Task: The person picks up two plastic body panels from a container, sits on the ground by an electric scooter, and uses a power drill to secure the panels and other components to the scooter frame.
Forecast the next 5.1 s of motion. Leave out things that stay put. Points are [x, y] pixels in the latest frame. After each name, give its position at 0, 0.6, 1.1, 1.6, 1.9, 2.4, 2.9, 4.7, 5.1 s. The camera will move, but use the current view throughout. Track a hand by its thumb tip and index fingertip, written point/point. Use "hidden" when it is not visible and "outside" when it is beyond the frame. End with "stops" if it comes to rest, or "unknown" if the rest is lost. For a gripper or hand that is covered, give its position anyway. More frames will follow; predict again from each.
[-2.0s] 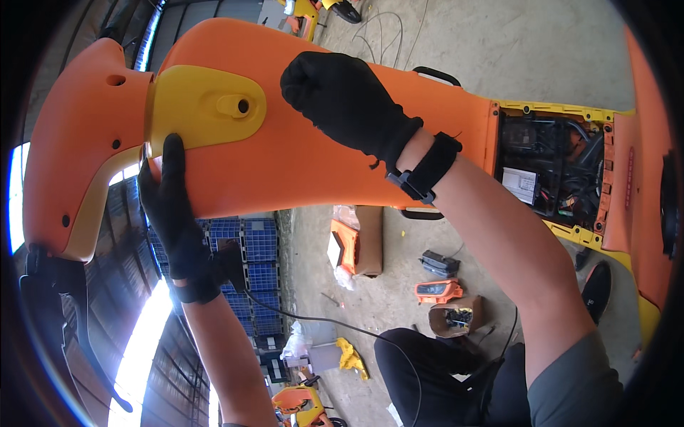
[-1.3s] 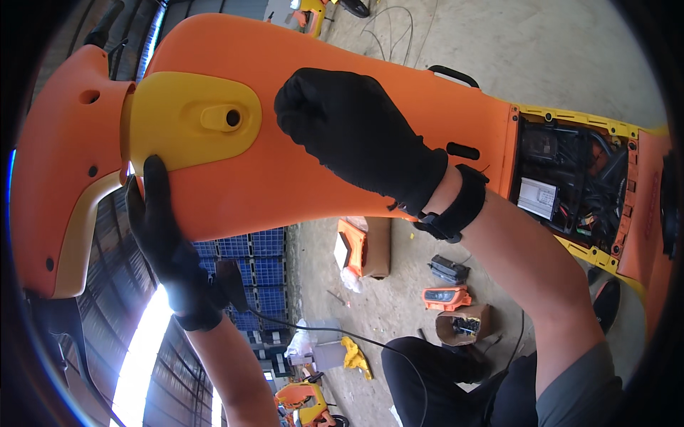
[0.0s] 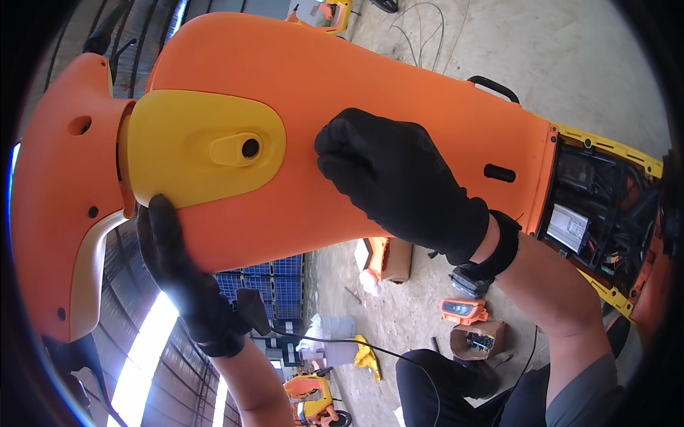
left hand: [153, 208]/[158, 185] [181, 214]/[152, 186] [174, 220]/[149, 194] [160, 213]/[150, 188] [191, 233]/[152, 194] [188, 237]/[153, 195] [176, 210]/[153, 188] unknown
right hand: [335, 159]/[338, 152] [341, 165]/[347, 158] [341, 168]/[352, 165] [343, 169]/[351, 164] [341, 170]/[350, 164] [341, 172]/[351, 168] [346, 173]/[353, 168] unknown

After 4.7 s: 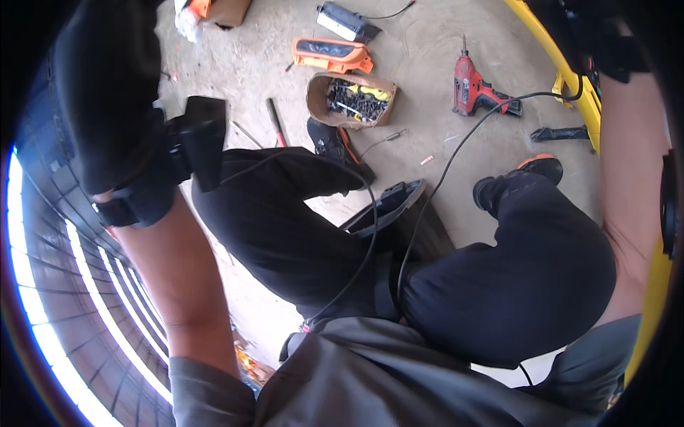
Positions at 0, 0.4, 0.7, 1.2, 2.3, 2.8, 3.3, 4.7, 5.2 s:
yellow-handled screwdriver: [370, 92] [370, 92] [362, 94] [334, 127] stops

